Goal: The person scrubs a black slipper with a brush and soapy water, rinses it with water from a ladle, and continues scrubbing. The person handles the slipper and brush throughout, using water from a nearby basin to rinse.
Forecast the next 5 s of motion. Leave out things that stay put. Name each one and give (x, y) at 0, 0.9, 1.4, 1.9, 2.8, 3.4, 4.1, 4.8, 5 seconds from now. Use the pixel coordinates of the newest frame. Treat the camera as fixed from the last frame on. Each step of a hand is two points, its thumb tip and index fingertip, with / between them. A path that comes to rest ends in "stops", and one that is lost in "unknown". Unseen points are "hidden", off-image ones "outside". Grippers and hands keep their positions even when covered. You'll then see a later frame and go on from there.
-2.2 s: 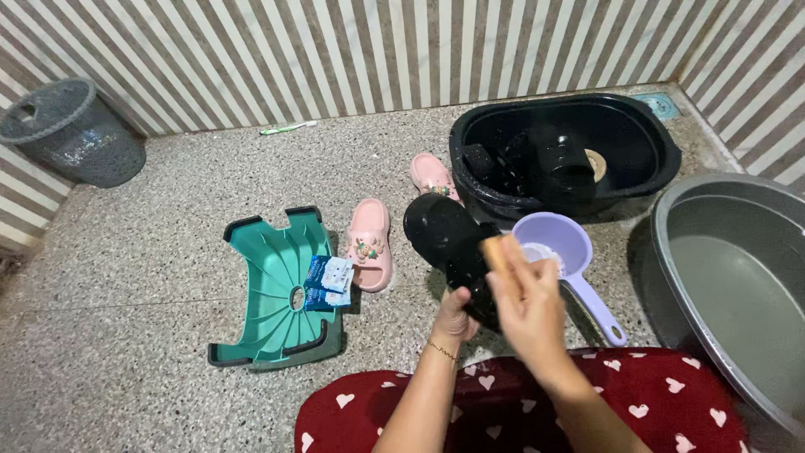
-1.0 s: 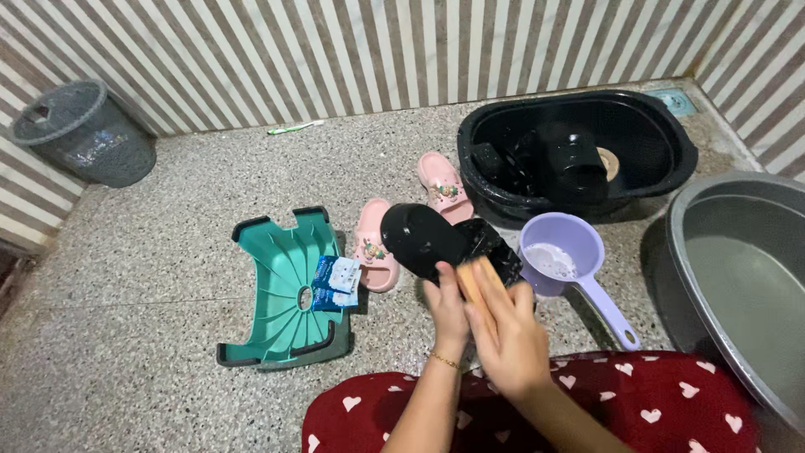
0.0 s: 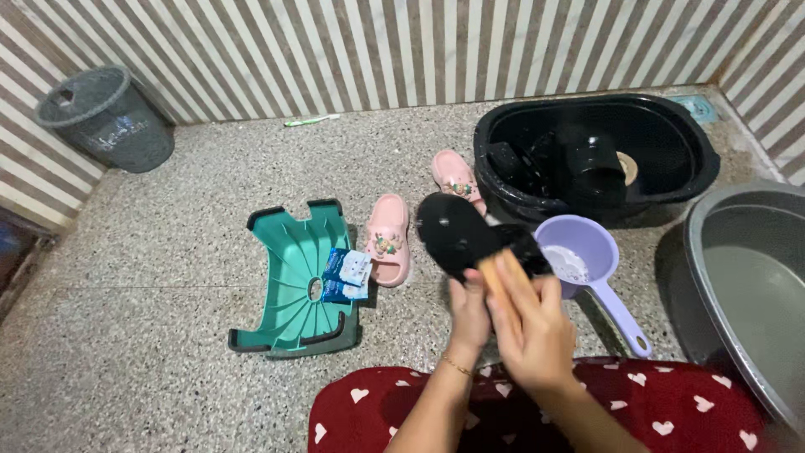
black slipper: (478, 249) (477, 248) (460, 249) (455, 256) (460, 260) (491, 238) (469, 259) (482, 265) (481, 263)
wooden scrub brush: (504, 279) (505, 257) (488, 293) (500, 317) (502, 324) (502, 265) (495, 313) (536, 316) (531, 307)
left hand: (473, 277)/(483, 247) (475, 275)/(481, 248) (442, 265)/(459, 242) (428, 267)/(441, 238) (422, 250)/(466, 236) (468, 259)/(502, 243) (431, 253)/(473, 240) (426, 261)/(473, 239) (460, 299)/(488, 252)
right hand: (494, 300)/(504, 261) (496, 287)/(506, 248) (482, 318)/(490, 275) (491, 333)/(496, 299) (494, 341)/(498, 302) (490, 291)/(500, 255) (485, 341)/(491, 302) (518, 337)/(528, 298) (516, 324)/(526, 284)

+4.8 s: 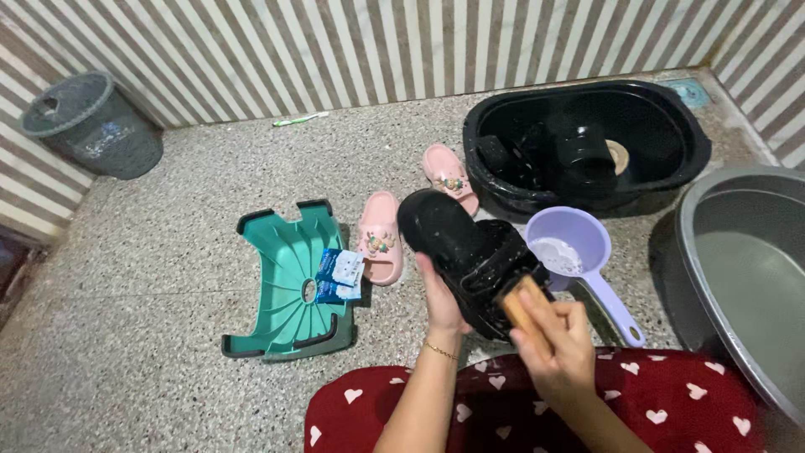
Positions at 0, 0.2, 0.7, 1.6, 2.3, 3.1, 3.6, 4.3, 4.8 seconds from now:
black slipper: (473, 262) (471, 260) (474, 248) (497, 274) (497, 263) (478, 265) (485, 266) (483, 276) (481, 276)
wooden scrub brush: (527, 312) (522, 303) (526, 249) (571, 240) (543, 269) (499, 302) (507, 281) (505, 254) (506, 264)
left hand: (417, 259)/(464, 236) (450, 298)/(478, 248) (481, 275)/(467, 245) (448, 270)/(473, 253) (478, 254)/(476, 243) (445, 249)/(446, 249) (451, 248)/(451, 251) (446, 249)/(457, 259) (447, 250)/(461, 257)
right hand: (509, 334)/(519, 294) (507, 320)/(516, 280) (516, 264)/(531, 224) (551, 263)/(564, 224) (510, 291)/(554, 231) (484, 329)/(482, 291) (496, 303)/(500, 267) (493, 283)/(496, 247) (496, 293)/(502, 254)

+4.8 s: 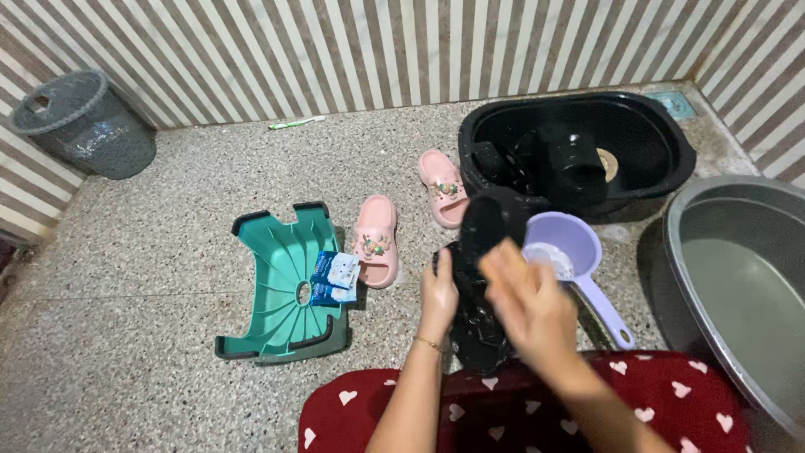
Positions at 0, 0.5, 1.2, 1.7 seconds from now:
wooden scrub brush: (503, 264) (500, 256) (488, 332) (530, 279)
left hand: (445, 250)/(458, 258) (449, 251)/(468, 264) (445, 250)/(461, 265) (438, 245)/(455, 241)
right hand: (493, 293)/(500, 254) (490, 283)/(497, 246) (487, 357)/(468, 317) (504, 298)/(529, 254)

